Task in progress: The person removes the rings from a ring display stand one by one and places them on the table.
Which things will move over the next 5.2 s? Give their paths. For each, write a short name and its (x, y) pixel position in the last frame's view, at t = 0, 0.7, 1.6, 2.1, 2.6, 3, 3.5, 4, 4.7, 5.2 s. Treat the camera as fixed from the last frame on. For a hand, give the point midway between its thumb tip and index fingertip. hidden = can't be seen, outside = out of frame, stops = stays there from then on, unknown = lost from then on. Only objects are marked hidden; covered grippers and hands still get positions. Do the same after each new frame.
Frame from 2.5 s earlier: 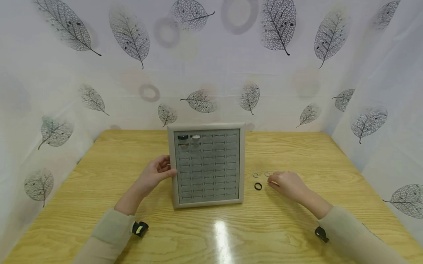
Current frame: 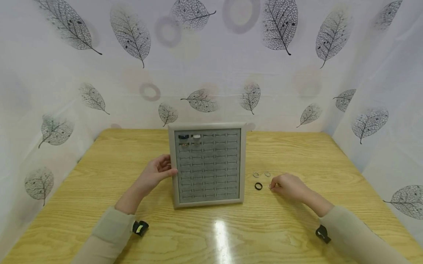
right hand: (271, 190) (270, 191) (273, 181) (269, 176) (263, 173) (255, 170) (242, 168) (227, 162) (211, 148) (201, 138)

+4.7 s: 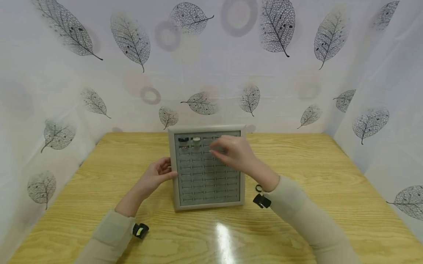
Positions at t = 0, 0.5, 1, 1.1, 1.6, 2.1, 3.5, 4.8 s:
gold ring with white face: (196, 139) (196, 139) (195, 139) (195, 139) (196, 139) (200, 137) (258, 186) (262, 198)
right hand: (210, 150) (200, 141) (196, 141) (196, 140) (197, 139) (202, 140) (259, 188) (266, 206)

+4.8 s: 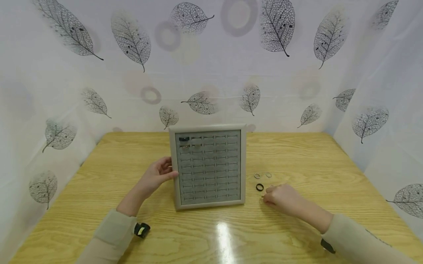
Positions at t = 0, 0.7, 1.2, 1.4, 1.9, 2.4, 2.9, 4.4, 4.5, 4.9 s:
thin gold ring: (197, 146) (197, 146) (197, 146) (197, 146) (197, 146) (197, 146) (197, 146) (197, 147) (198, 148) (210, 151)
right hand: (266, 205) (265, 206) (255, 187) (251, 183) (231, 167) (205, 151) (195, 148) (197, 147) (198, 148) (210, 151)

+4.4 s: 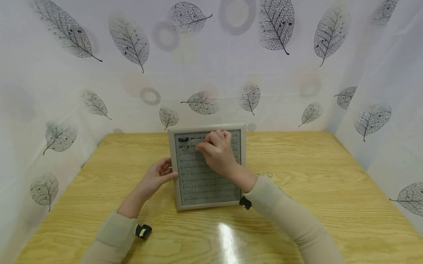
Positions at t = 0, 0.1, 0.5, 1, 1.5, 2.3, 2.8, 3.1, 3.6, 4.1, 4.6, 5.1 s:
thin gold ring: (196, 147) (198, 148) (210, 151) (242, 157) (261, 175) (273, 196) (274, 197) stops
right hand: (197, 147) (197, 148) (209, 152) (243, 159) (263, 177) (274, 199) (274, 202) (274, 201) (274, 201) (275, 202) (266, 185) (237, 170)

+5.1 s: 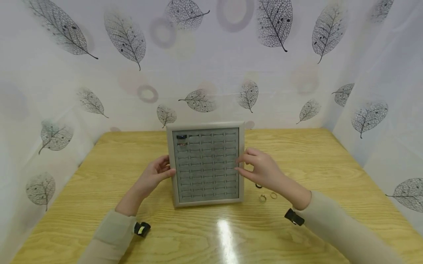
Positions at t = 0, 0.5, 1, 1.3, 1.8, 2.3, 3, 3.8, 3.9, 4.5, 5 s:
wide dark ring: (182, 137) (182, 137) (182, 137) (182, 137) (181, 137) (180, 137) (192, 138) (235, 169) (240, 175) (259, 201) (264, 208)
right hand: (236, 168) (207, 153) (189, 141) (184, 139) (182, 138) (183, 137) (194, 139) (238, 172) (243, 177) (261, 203) (265, 211)

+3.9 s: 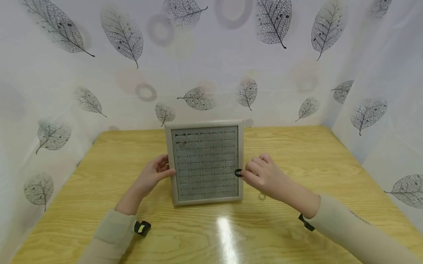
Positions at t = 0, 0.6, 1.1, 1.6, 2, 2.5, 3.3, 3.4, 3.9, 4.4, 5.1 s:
wide dark ring: (239, 173) (258, 199) (263, 207) (265, 209) (265, 210) stops
right hand: (242, 176) (260, 201) (265, 209) (267, 215) (267, 216) (265, 210) (235, 174) (230, 171) (196, 153) (179, 146) (180, 145)

